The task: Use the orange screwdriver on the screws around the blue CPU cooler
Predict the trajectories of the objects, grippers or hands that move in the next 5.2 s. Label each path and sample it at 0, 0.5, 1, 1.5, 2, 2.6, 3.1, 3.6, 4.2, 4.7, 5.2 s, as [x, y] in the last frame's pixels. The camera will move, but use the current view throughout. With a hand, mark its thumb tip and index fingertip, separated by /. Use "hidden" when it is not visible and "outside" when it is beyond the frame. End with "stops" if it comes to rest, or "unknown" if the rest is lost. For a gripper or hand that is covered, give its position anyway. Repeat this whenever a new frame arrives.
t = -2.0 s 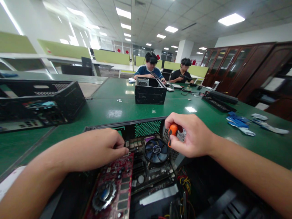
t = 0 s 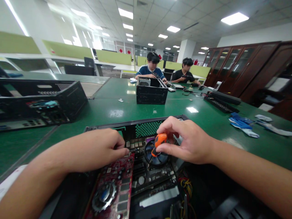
orange and black screwdriver: [158, 145] [173, 134] [171, 132] [173, 132] [174, 134] [174, 134] [175, 135] [164, 135] [158, 144] stops
left hand: [126, 149]/[115, 163] [128, 151]/[114, 164] [129, 153]/[113, 164] stops
right hand: [154, 150]/[156, 138] [169, 136]/[166, 133] [169, 135]/[167, 133] [170, 135]/[168, 134] [169, 137]/[169, 136] [161, 134]/[168, 135] [166, 134]/[169, 135] [162, 136]/[157, 130] [152, 146]/[145, 138] [150, 151]/[148, 140] [153, 147]/[145, 136]

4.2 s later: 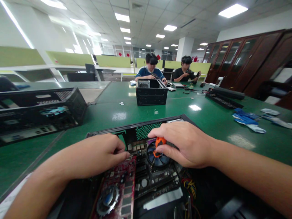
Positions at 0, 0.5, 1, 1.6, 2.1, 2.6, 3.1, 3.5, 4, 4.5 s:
orange and black screwdriver: [159, 146] [160, 146] [159, 146] [173, 134] [172, 132] [171, 134] [174, 136] [172, 137] [166, 145] [159, 147]
right hand: [153, 148]/[146, 140] [151, 154]/[148, 143] [154, 150]/[146, 139] [172, 138]/[170, 136] [170, 137]/[170, 135] [169, 139]/[168, 137] [173, 143]/[167, 139] [168, 142]/[165, 139] [164, 143]/[158, 143] [155, 148]/[151, 143]

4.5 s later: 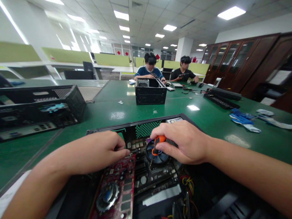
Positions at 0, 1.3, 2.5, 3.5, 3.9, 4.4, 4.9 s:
orange and black screwdriver: [158, 145] [168, 137] [171, 132] [167, 135] [165, 136] [157, 142] [156, 143]
right hand: [153, 146]/[149, 141] [166, 139]/[162, 140] [167, 135]/[166, 134] [162, 141]/[157, 131] [164, 138]/[154, 132] [159, 143]/[146, 136] [155, 147]/[147, 142]

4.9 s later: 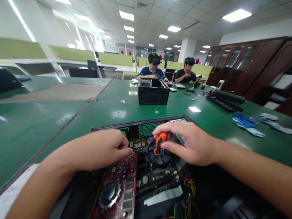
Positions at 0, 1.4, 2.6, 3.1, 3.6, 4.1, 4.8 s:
orange and black screwdriver: [160, 143] [175, 134] [166, 142] [159, 144] [161, 143] [163, 142] [164, 145]
right hand: [159, 147]/[151, 142] [172, 133]/[168, 135] [164, 141]/[156, 136] [158, 145]/[151, 138] [158, 143]/[152, 135] [157, 143]/[155, 137] [155, 152]/[158, 145]

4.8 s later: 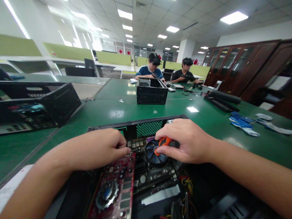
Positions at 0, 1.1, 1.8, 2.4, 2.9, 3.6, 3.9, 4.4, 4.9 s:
orange and black screwdriver: [162, 144] [180, 136] [174, 134] [170, 136] [173, 136] [167, 135] [159, 137] stops
right hand: [153, 151]/[156, 144] [174, 142]/[178, 142] [164, 136]/[167, 131] [171, 136]/[159, 133] [169, 139]/[164, 138] [166, 135]/[161, 131] [160, 136]/[150, 130] [159, 139]/[148, 133] [160, 139]/[150, 134]

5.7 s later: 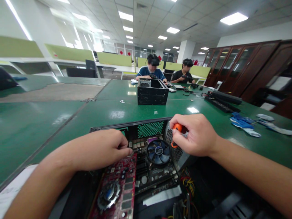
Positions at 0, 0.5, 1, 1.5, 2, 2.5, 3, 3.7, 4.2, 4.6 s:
orange and black screwdriver: [176, 133] [175, 134] [176, 135] [177, 136] [167, 138] [165, 140] [163, 141] [175, 140] [174, 135] [174, 135]
right hand: [173, 133]/[172, 134] [172, 134]/[170, 135] [168, 134]/[170, 138] [179, 142]/[167, 135] [166, 141]/[164, 133] [164, 144]/[160, 140] [159, 147]/[158, 143] [171, 140]/[167, 140] [170, 136]/[168, 137] [171, 136]/[169, 138]

